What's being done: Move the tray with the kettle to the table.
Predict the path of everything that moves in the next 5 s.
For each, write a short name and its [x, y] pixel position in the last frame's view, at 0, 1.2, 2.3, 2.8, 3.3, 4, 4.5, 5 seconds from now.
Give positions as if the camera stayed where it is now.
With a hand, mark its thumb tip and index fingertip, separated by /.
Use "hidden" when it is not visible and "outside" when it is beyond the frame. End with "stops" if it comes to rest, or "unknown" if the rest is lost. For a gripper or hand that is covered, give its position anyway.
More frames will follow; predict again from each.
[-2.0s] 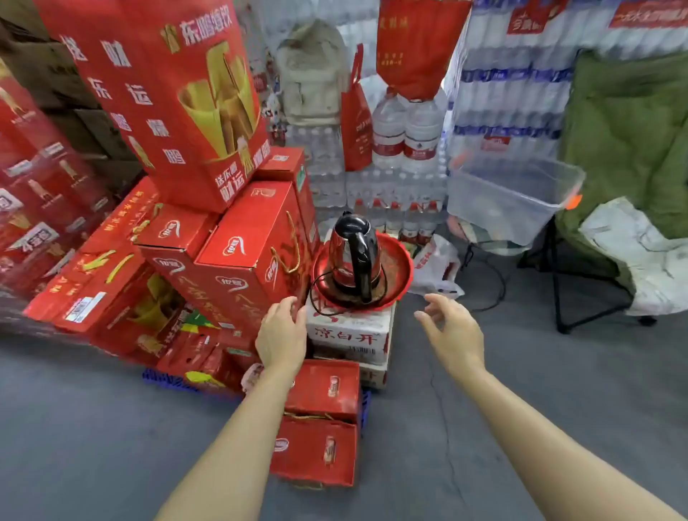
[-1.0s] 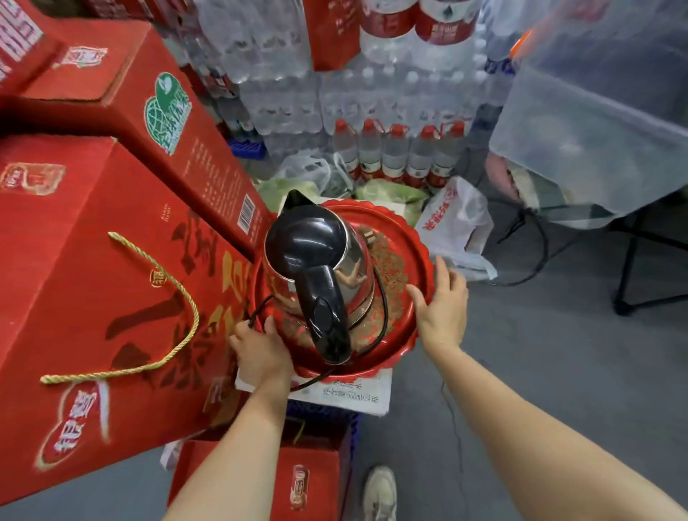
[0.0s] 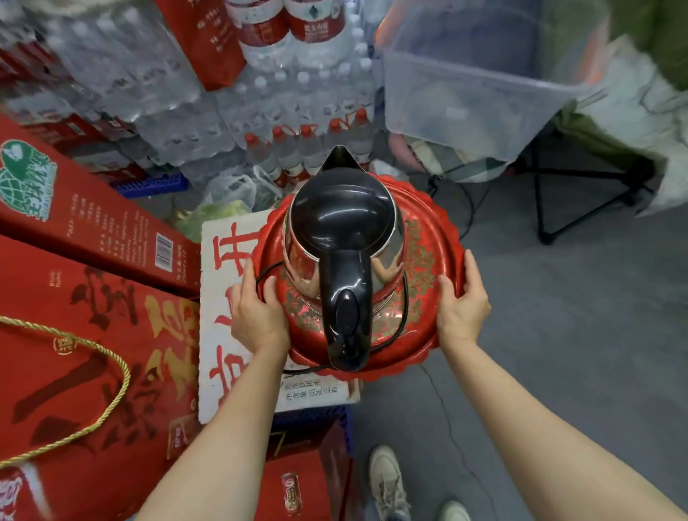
red round scalloped tray: [359, 279] outside outside outside outside outside outside outside
steel electric kettle with black handle: [344, 245] outside outside outside outside outside outside outside
left hand: [266, 275]/[246, 260] outside outside outside outside outside outside outside
right hand: [442, 276]/[466, 251] outside outside outside outside outside outside outside

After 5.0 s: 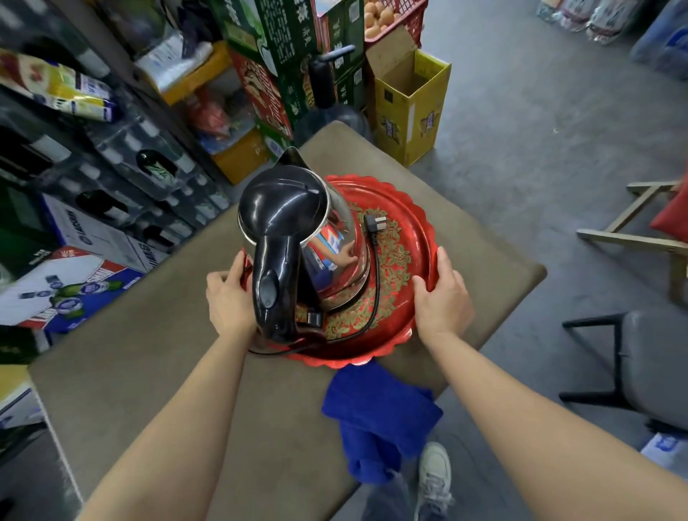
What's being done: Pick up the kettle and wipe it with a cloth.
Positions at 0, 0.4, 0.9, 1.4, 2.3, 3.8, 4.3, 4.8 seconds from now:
steel electric kettle with black handle: [302, 243] [310, 242] [303, 248] [257, 230] hidden hidden hidden hidden
black kettle base with power cord: [342, 301] [321, 294] stops
left hand: [244, 275]/[234, 268] [245, 296]/[237, 278] [305, 303]/[307, 304] [198, 242]/[207, 280] unknown
right hand: [419, 272]/[444, 244] [420, 302]/[448, 268] [389, 373]/[398, 342] [374, 441]/[355, 390] unknown

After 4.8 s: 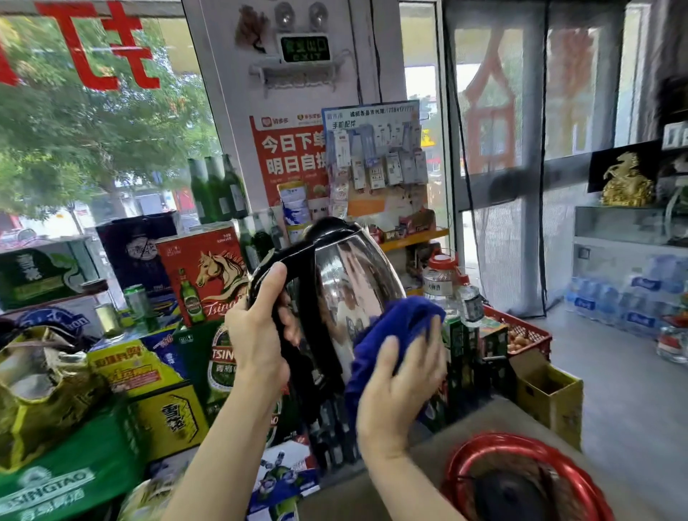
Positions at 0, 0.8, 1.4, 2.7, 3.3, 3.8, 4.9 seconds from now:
steel electric kettle with black handle: [339, 306] [354, 341] [358, 333] [336, 368] [373, 387] [378, 424] [405, 492]
blue cloth: [389, 344] [394, 363] [387, 353] [375, 360] [403, 356] [414, 469] outside
left hand: [288, 267]/[290, 301] [311, 310]/[320, 349] [346, 334]/[353, 363] [264, 328]/[279, 367] [305, 345]/[318, 384] [380, 423]/[390, 452] outside
right hand: [392, 337]/[411, 309] [408, 334]/[423, 335] [364, 353]/[398, 331] [338, 364]/[379, 318] [392, 329]/[407, 309] [416, 467]/[418, 444] outside

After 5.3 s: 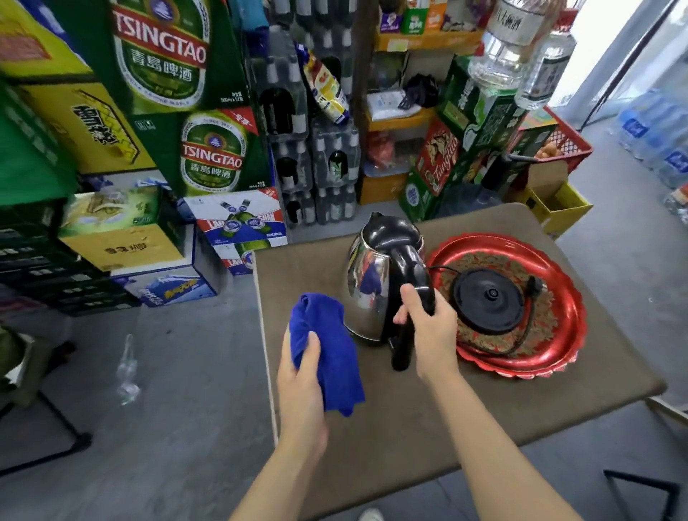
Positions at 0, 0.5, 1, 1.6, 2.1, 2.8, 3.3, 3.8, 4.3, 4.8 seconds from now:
steel electric kettle with black handle: [385, 281] [385, 234] [423, 168] [441, 1] hidden hidden hidden hidden hidden hidden
blue cloth: [328, 352] [362, 292] [328, 237] [293, 109] outside outside [388, 2] hidden outside [374, 226]
left hand: [318, 329]/[307, 308] [393, 321]/[391, 272] [371, 262]/[330, 198] [404, 14]/outside [464, 11]/outside unknown
right hand: [403, 285]/[404, 306] [476, 227]/[444, 266] [574, 148]/[490, 210] outside/[536, 114] unknown

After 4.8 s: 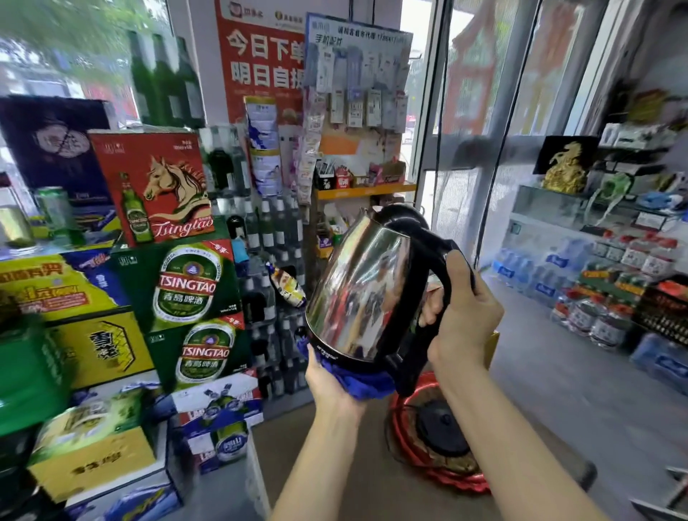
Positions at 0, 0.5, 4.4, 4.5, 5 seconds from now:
steel electric kettle with black handle: [371, 292] [376, 290] [413, 380] [414, 383] [385, 425]
blue cloth: [357, 378] [333, 344] [367, 360] [376, 369] [306, 462]
left hand: [310, 336]/[336, 321] [382, 331]/[351, 296] [383, 350]/[383, 360] [386, 377]/[381, 378] [295, 423]/[307, 425]
right hand: [449, 253]/[437, 271] [428, 273]/[421, 286] [442, 379]/[453, 357] [446, 381]/[458, 363] [401, 415]/[414, 403]

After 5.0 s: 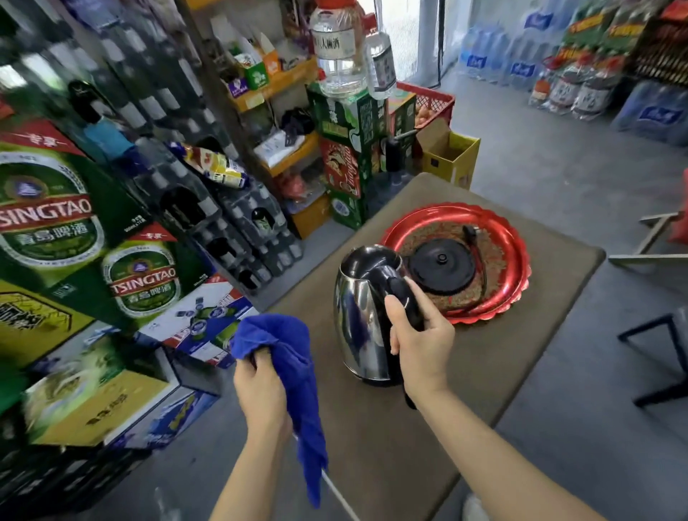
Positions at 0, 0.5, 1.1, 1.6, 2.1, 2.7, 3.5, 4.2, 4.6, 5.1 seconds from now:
steel electric kettle with black handle: [371, 314] [363, 324] [374, 339] [374, 328] [360, 322] [349, 331] [333, 331] [324, 318] [337, 280] [416, 233]
blue cloth: [288, 381] [336, 431] [440, 464] [436, 323] [403, 304] [398, 313] [400, 343] [386, 327] [366, 387] [386, 378]
left hand: [259, 344]/[273, 343] [305, 401]/[319, 395] [411, 443]/[434, 435] [375, 357]/[388, 370] [352, 377]/[336, 357] [308, 380]/[314, 338] [292, 381]/[297, 339] [285, 357]/[285, 330] [290, 320]/[289, 290] [380, 258]/[377, 229]
right hand: [389, 296]/[403, 272] [366, 354]/[386, 320] [422, 471]/[432, 420] [409, 321]/[403, 308] [388, 292]/[374, 299] [386, 297]/[368, 314] [388, 329]/[375, 332] [381, 308]/[370, 323] [373, 442]/[369, 391] [463, 307]/[463, 291]

